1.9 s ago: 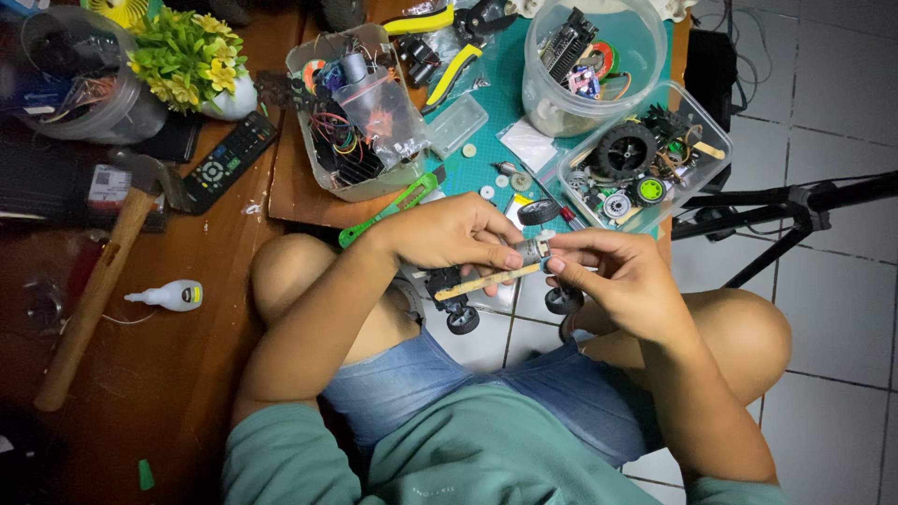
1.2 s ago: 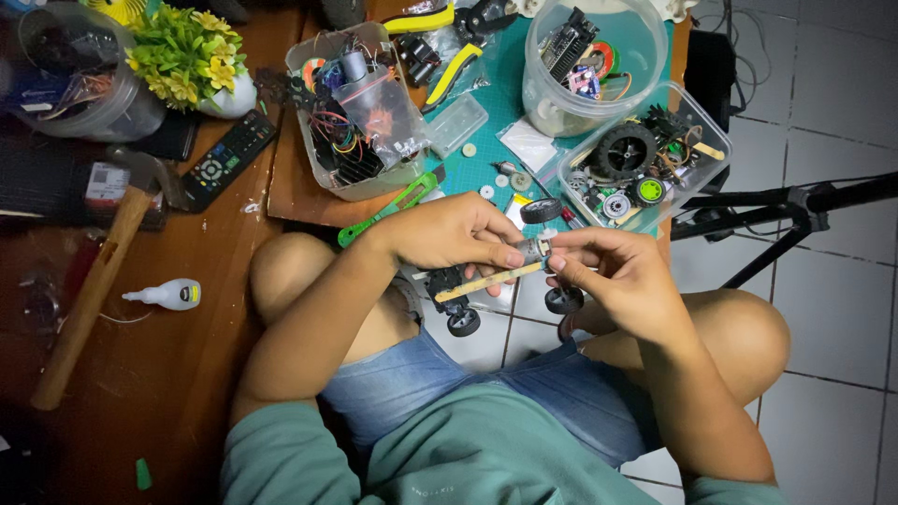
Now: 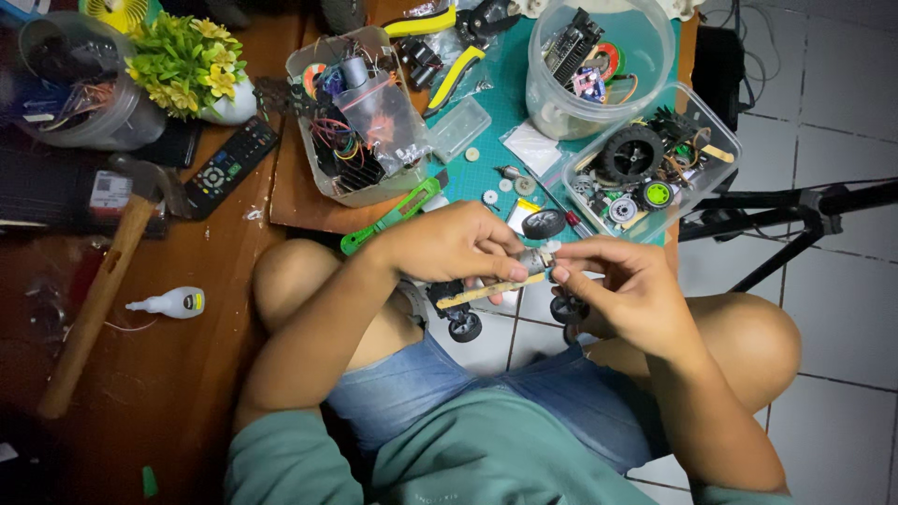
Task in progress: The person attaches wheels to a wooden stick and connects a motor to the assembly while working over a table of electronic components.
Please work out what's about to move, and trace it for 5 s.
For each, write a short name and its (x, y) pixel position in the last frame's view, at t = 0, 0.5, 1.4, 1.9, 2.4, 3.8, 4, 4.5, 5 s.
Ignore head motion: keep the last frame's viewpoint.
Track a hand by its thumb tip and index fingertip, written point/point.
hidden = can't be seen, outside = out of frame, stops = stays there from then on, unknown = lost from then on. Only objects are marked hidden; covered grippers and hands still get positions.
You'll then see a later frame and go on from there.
left hand: (520, 274)/(529, 275) (522, 281)/(520, 281) (519, 280)/(513, 280) (518, 281)/(509, 280) (518, 281)/(515, 279) (511, 277)/(517, 271) (513, 275)/(516, 270) (512, 268)/(510, 277) (512, 261)/(508, 278)

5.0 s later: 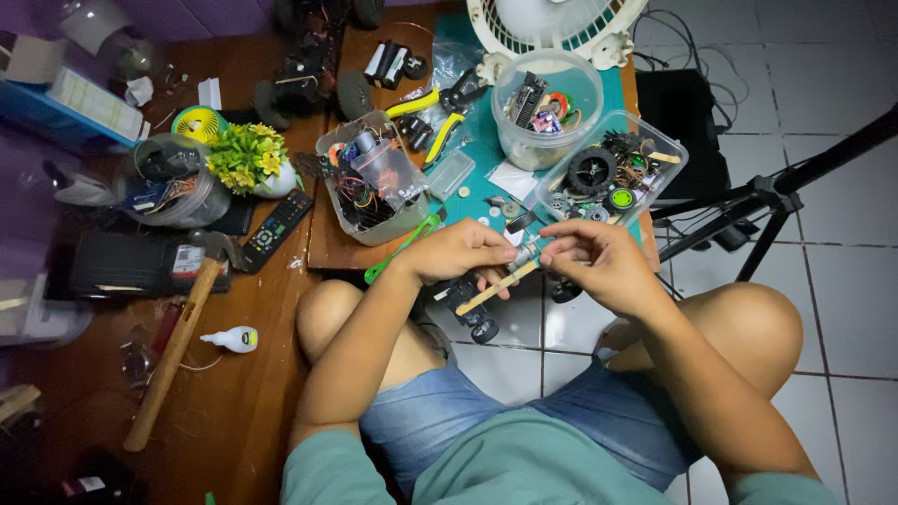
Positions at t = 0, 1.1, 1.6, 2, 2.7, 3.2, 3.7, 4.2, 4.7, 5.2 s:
wooden stick with black wheeled chassis: (474, 302) (483, 291) (479, 275) (483, 231) (501, 213) stops
small silver cylindrical motor: (518, 258) (521, 242) hidden hidden (505, 146) (546, 219) stops
metal axle with white gear and wheel: (542, 255) (560, 239) (561, 227) (574, 221) (594, 206) (563, 218) stops
small black toy wheel: (519, 222) (546, 197) (552, 188) (570, 181) (597, 168) (577, 182) (569, 189) (572, 190) stops
left hand: (510, 252)/(513, 272) (512, 243)/(523, 253) (499, 211)/(506, 225) (476, 165)/(481, 179) (508, 160)/(509, 150) (542, 222)/(550, 214) (540, 225)/(549, 217) stops
right hand: (549, 261)/(541, 237) (555, 242)/(554, 217) (561, 234)/(558, 205) (576, 226)/(571, 201) (606, 211)/(598, 186) (572, 222)/(574, 201) (569, 229)/(569, 207) stops

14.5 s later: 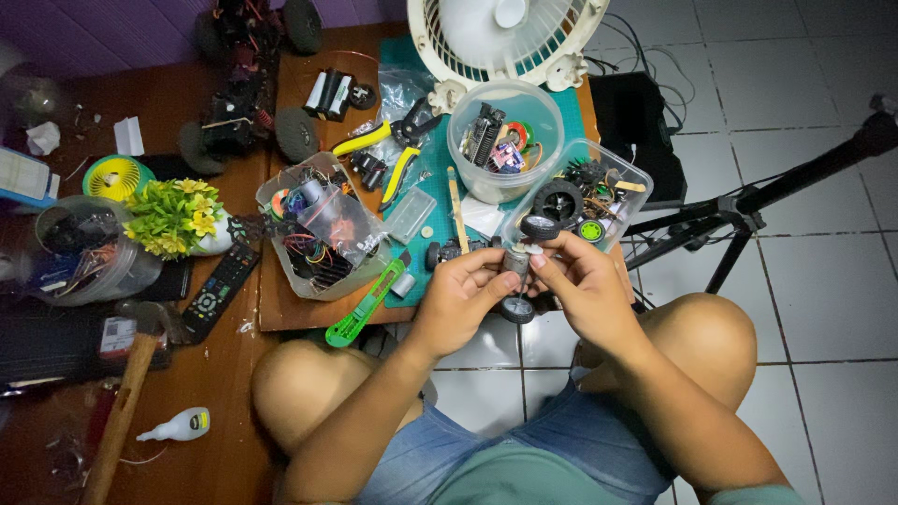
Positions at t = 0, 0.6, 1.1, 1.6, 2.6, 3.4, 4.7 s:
small silver cylindrical motor: (515, 262) (516, 263) (515, 263) (514, 260) (460, 231) (436, 211) (440, 217)
metal axle with white gear and wheel: (532, 262) (531, 263) (530, 263) (530, 259) (637, 226) (609, 277) (568, 295)
small black toy wheel: (540, 227) (539, 228) (540, 228) (541, 229) (657, 186) (598, 279) (474, 265)
left hand: (513, 278)/(524, 258) (514, 279)/(523, 259) (512, 279)/(522, 258) (509, 279)/(512, 253) (467, 251)/(460, 223) (442, 232)/(429, 207) (488, 277)/(483, 238)
right hand: (534, 261)/(527, 252) (535, 260)/(527, 251) (535, 261)/(525, 250) (541, 255)/(523, 251) (660, 215)/(630, 209) (614, 276)/(604, 273) (580, 307)/(574, 296)

